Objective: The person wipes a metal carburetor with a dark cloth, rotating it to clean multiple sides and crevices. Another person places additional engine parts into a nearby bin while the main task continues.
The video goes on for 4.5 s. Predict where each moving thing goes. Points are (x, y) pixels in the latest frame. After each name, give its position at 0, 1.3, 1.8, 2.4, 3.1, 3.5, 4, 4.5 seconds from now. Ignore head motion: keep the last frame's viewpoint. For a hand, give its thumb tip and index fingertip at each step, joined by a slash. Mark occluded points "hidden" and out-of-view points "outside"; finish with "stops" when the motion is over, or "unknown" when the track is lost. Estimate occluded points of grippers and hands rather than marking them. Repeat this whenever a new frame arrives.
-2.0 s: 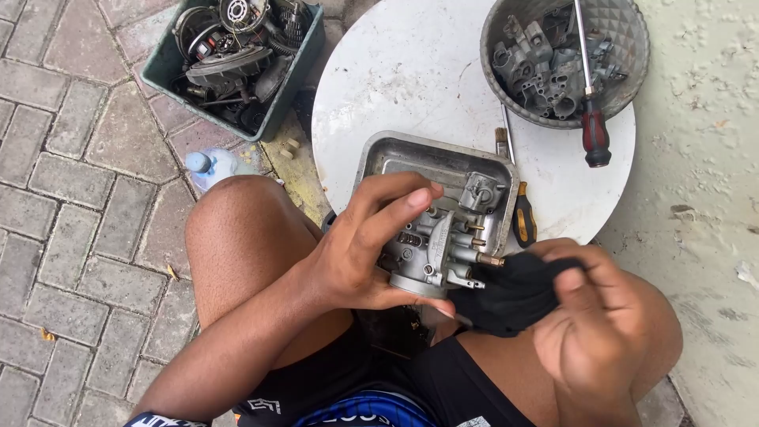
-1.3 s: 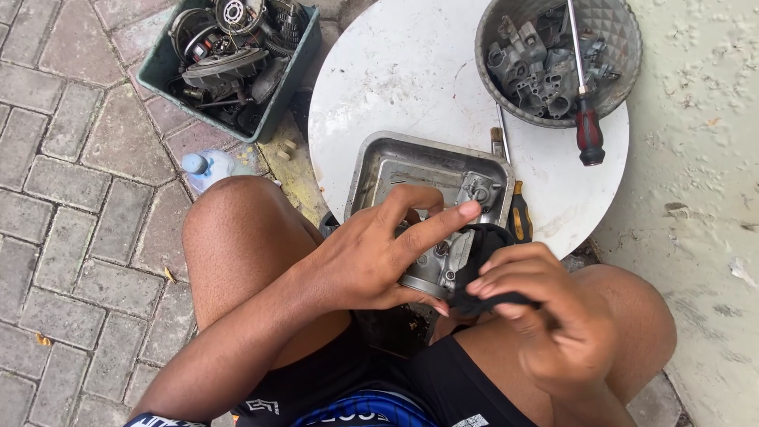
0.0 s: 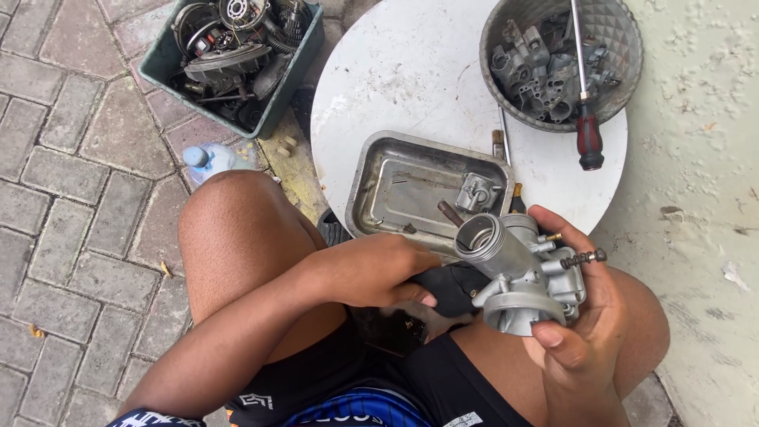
silver metal carburetor: (524, 273) (557, 253) (503, 266) (496, 277) (505, 308) (505, 293) (511, 279) (510, 274)
black and brown cloth: (451, 288) (434, 243) (443, 243) (431, 255) (462, 256) (459, 233) (449, 228) (441, 216)
left hand: (433, 306)/(415, 289) (428, 252)/(437, 223) (444, 263)/(445, 222) (414, 233)/(437, 204) (462, 294)/(470, 261) (470, 255)/(450, 216) (455, 261)/(447, 235) (402, 220)/(433, 178)
right hand: (542, 327)/(541, 212) (618, 244)/(534, 214) (540, 273)/(507, 253) (544, 280)/(495, 253) (516, 276)/(487, 288) (517, 279)/(488, 238) (514, 279)/(496, 232) (508, 298)/(514, 231)

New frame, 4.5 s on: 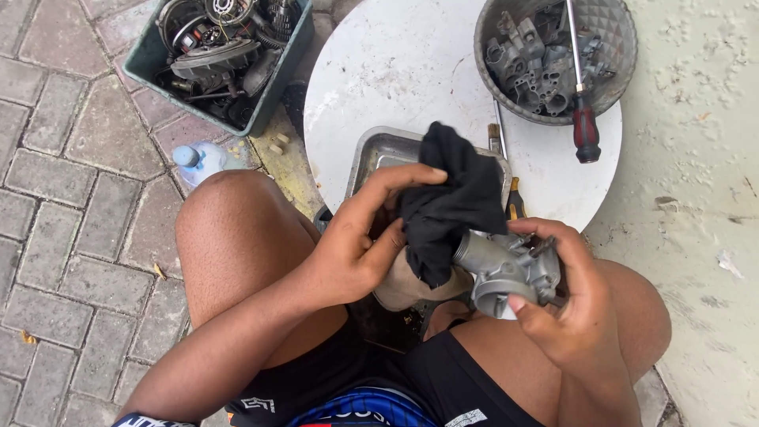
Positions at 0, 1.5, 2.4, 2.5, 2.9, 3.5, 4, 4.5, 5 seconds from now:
silver metal carburetor: (512, 270) (506, 233) (507, 232) (508, 226) (501, 223) (495, 236) (492, 235) (537, 229) (518, 228)
black and brown cloth: (444, 213) (458, 245) (477, 269) (466, 271) (488, 284) (494, 297) (490, 290) (454, 284) (461, 261)
left hand: (404, 218)/(435, 175) (445, 253)/(436, 220) (446, 280)/(460, 248) (417, 273)/(436, 239) (484, 350)/(492, 265) (492, 290)/(503, 299) (489, 300)/(491, 304) (474, 245)/(460, 225) (483, 289)/(465, 241)
right hand: (511, 294)/(515, 227) (505, 279)/(512, 281) (511, 250)/(505, 193) (523, 235)/(502, 214) (516, 225)/(490, 200) (503, 233)/(484, 198) (501, 227)/(481, 205) (534, 229)/(533, 200) (502, 231)/(502, 207)

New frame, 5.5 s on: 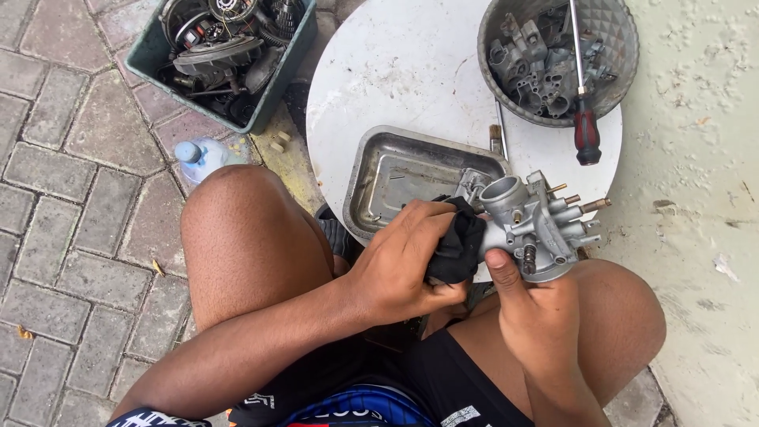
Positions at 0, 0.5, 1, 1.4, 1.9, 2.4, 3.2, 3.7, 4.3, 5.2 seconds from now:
silver metal carburetor: (531, 228) (521, 216) (533, 223) (562, 218) (562, 215) (547, 205) (567, 209) (537, 197) (498, 191) (537, 199)
black and brown cloth: (457, 243) (469, 250) (469, 256) (496, 246) (468, 283) (481, 241) (472, 242) (448, 250) (438, 235) (443, 237)
small shiny metal cylinder (throttle slide): hidden hidden hidden hidden (491, 251) hidden hidden (491, 231) (489, 236) (486, 242)
left hand: (457, 265)/(459, 217) (470, 248)/(484, 236) (493, 275)/(497, 249) (496, 249)/(502, 218) (470, 212)/(462, 222) (503, 271)/(508, 226) (465, 233)/(493, 217) (463, 213)/(476, 188) (444, 185)/(451, 173) (421, 184)/(463, 177)
right hand: (491, 249)/(491, 216) (518, 229)/(496, 214) (536, 222)/(506, 213) (575, 223)/(555, 190) (569, 240)/(575, 202) (582, 202)/(536, 200) (576, 209)/(558, 197) (515, 202)/(512, 210) (474, 204)/(485, 206) (527, 205)/(518, 225)

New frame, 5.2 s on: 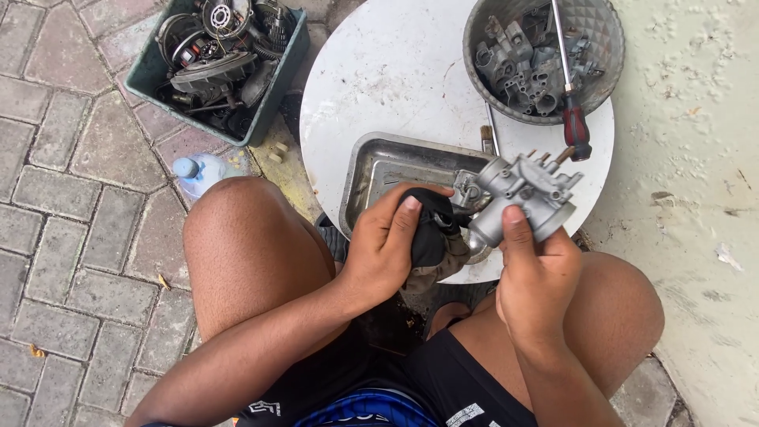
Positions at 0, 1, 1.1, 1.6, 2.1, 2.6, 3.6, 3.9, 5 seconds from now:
silver metal carburetor: (524, 198) (539, 208) (537, 209) (541, 215) (513, 244) (553, 236) (522, 219) (516, 217) (491, 220)
black and brown cloth: (432, 240) (438, 241) (435, 239) (435, 247) (424, 237) (429, 240) (438, 245) (432, 239) (399, 258)
small shiny metal cylinder (throttle slide): (477, 242) (459, 213) (456, 216) (457, 218) (446, 230) (464, 251) (467, 254) (475, 259) (513, 284)
left hand: (408, 188)/(449, 180) (429, 200)/(436, 207) (414, 197)/(428, 205) (408, 211)/(436, 206) (437, 239)/(438, 191) (458, 278)/(438, 193) (469, 280)/(454, 208) (465, 264)/(444, 198) (439, 224)/(433, 151)
right hand: (515, 204)/(507, 224) (507, 211)/(530, 191) (485, 215)/(517, 194) (462, 230)/(507, 208) (456, 249)/(522, 229) (461, 269)/(504, 233) (493, 236)/(501, 212) (474, 239)/(495, 211) (514, 252)/(489, 213)

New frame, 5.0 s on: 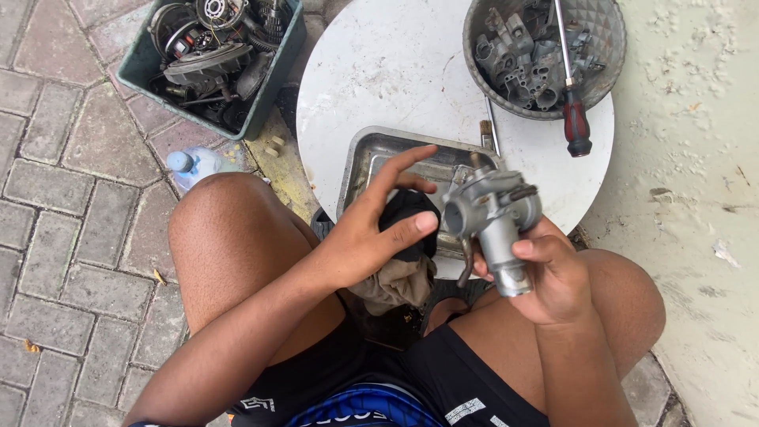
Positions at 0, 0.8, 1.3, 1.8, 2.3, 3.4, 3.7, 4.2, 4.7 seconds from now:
silver metal carburetor: (491, 216) (404, 155) (382, 136) (406, 153) (423, 167) (455, 230) (435, 222) (431, 216) (426, 197)
black and brown cloth: (397, 255) (413, 239) (501, 217) (540, 227) (551, 230) (543, 238) (503, 204) (489, 247) (474, 224)
small shiny metal cylinder (throttle slide): (512, 281) (468, 151) (443, 121) (462, 115) (438, 100) (510, 201) (495, 190) (473, 176) (467, 155)
left hand: (438, 221)/(432, 146) (379, 171)/(370, 156) (362, 161)/(345, 83) (379, 157)/(374, 138) (418, 201)/(406, 152) (462, 267)/(468, 190) (463, 252)/(452, 185) (434, 243)/(428, 182) (439, 236)/(430, 171)
right hand: (514, 248)/(489, 210) (417, 247)/(427, 217) (535, 224)/(516, 200) (567, 221)/(547, 180) (578, 210)/(565, 181) (526, 221)/(543, 194) (470, 248)/(486, 204) (541, 243)/(514, 224) (490, 259)/(468, 230)

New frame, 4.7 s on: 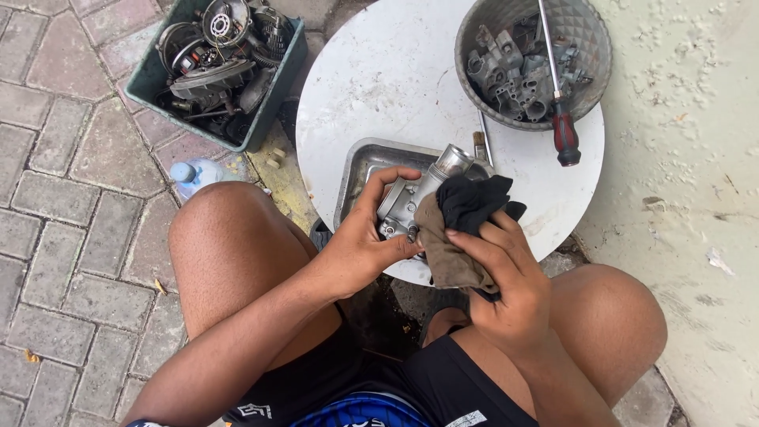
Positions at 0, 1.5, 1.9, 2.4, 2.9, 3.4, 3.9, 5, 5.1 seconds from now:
silver metal carburetor: (415, 202) (504, 208) (491, 204) (477, 208) (485, 212) (516, 218) (483, 225) (468, 229) (470, 234)
black and brown cloth: (463, 228) (437, 261) (449, 254) (449, 263) (446, 268) (428, 249) (418, 248) (425, 239) (418, 242)
small shiny metal cylinder (throttle slide): (453, 160) (555, 159) (530, 163) (517, 170) (531, 173) (592, 180) (533, 195) (490, 215) (497, 223)
left hand: (427, 239)/(419, 176) (417, 251)/(414, 262) (449, 252)/(456, 204) (425, 235)/(454, 220) (440, 228)/(449, 224) (426, 235)/(422, 212) (408, 239)/(418, 207) (410, 227)/(424, 200) (410, 247)/(419, 191)
right hand: (479, 262)/(456, 233) (518, 224)/(505, 193) (512, 219)/(483, 211) (485, 229)/(476, 214) (490, 235)/(481, 208) (533, 248)/(521, 197) (486, 254)/(502, 209) (456, 260)/(482, 219) (463, 260)/(487, 221)

